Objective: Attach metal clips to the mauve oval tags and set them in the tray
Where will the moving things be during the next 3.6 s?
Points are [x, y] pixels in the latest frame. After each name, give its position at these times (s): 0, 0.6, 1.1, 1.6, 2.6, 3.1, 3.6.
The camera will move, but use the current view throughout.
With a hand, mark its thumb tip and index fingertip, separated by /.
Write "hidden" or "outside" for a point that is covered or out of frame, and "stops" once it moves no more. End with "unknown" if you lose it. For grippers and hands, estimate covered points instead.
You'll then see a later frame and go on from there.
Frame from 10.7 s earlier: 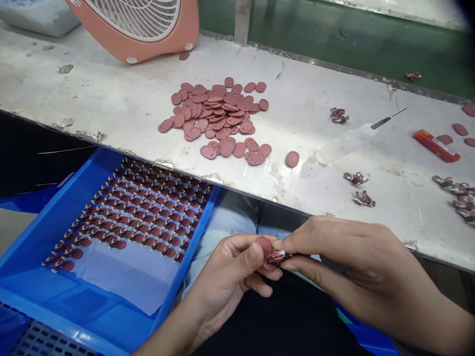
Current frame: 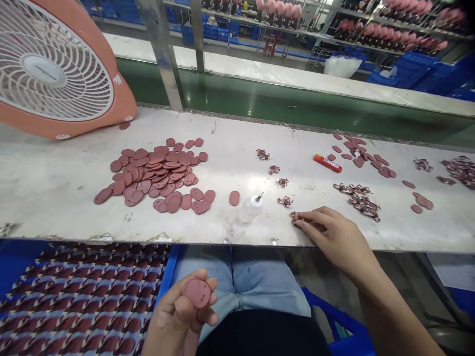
mauve oval tag: [197, 293] [213, 320] [215, 318] [215, 315] [210, 327] [206, 323] [202, 327]
small metal clip: [295, 217] [230, 304] [225, 312] [221, 319] [228, 349] [224, 351] [216, 347]
left hand: [198, 285]/[202, 272] [200, 313]/[229, 318] [205, 306]/[231, 323] [208, 302]/[232, 311] [207, 325]/[227, 332] [204, 324]/[224, 330] [195, 324]/[221, 336]
right hand: [300, 221]/[299, 220] [232, 311]/[225, 308] [233, 315]/[224, 315] [233, 314]/[222, 326] [245, 336]/[216, 345] [239, 339]/[213, 345] [234, 334]/[207, 355]

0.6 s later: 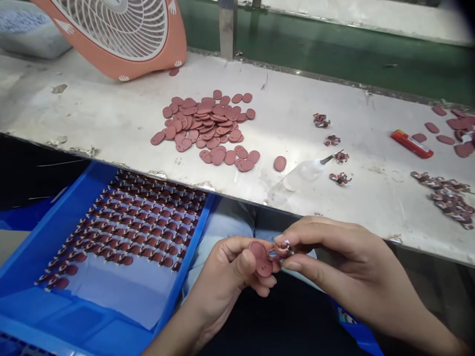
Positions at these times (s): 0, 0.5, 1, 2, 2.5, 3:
mauve oval tag: [260, 258] [260, 257] [259, 255] [257, 262] [254, 258] [249, 260]
small metal clip: [281, 249] [272, 256] [268, 260] [275, 285] [271, 284] [264, 279]
left hand: [252, 248]/[271, 262] [255, 244]/[273, 266] [255, 242]/[273, 258] [259, 258]/[271, 272] [257, 257]/[269, 269] [248, 254]/[264, 273]
right hand: [283, 256]/[278, 250] [279, 260]/[273, 257] [281, 259]/[271, 265] [290, 280]/[265, 277] [284, 281]/[264, 276] [281, 275]/[258, 282]

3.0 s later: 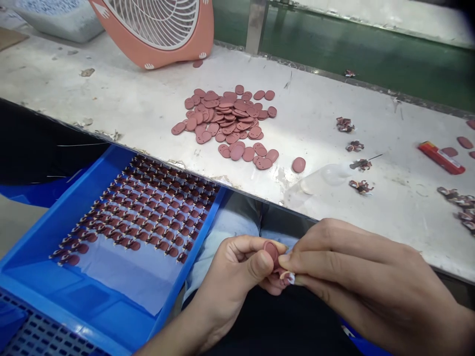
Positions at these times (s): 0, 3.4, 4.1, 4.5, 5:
mauve oval tag: [271, 256] [201, 253] [144, 256] [135, 263] hidden
small metal clip: [286, 277] [208, 248] [148, 249] [137, 257] hidden
small metal clip: hidden hidden [243, 223] [244, 231] [225, 236]
left hand: [274, 250]/[284, 271] [206, 256]/[207, 253] [156, 245]/[160, 246] [142, 254]/[136, 256] [185, 250]/[186, 251]
right hand: [304, 276]/[283, 279] [232, 283]/[221, 264] [239, 230]/[240, 224] [242, 238]/[242, 232] [223, 242]/[221, 237]

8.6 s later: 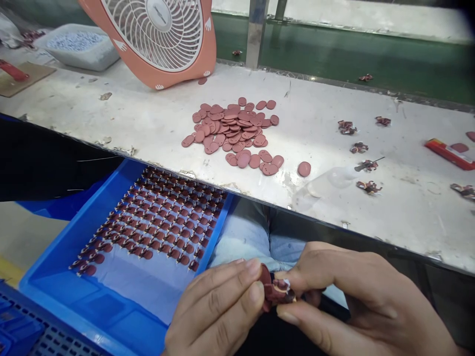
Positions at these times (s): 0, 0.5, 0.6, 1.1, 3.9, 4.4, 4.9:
mauve oval tag: [266, 287] [265, 287] [265, 287] [266, 283] [193, 248] [203, 265] [205, 240]
small metal clip: [281, 291] [281, 294] [281, 295] [280, 292] [193, 243] [210, 261] [206, 250]
left hand: [246, 298]/[260, 291] [247, 317]/[265, 302] [248, 313]/[265, 297] [249, 304]/[261, 291] [198, 256]/[184, 240] [211, 270]/[185, 265] [206, 271]/[180, 253]

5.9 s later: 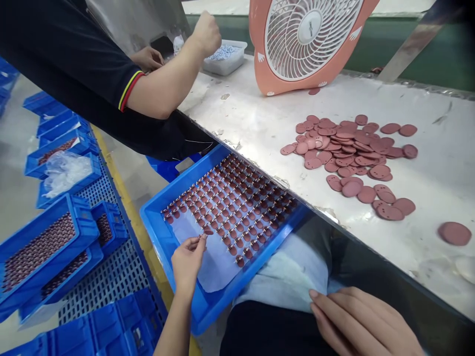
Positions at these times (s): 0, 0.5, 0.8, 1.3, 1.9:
left hand: [208, 233]/[205, 242] [206, 239]/[202, 244] [209, 238]/[204, 242] [214, 237]/[208, 238] [261, 221]/[263, 209]

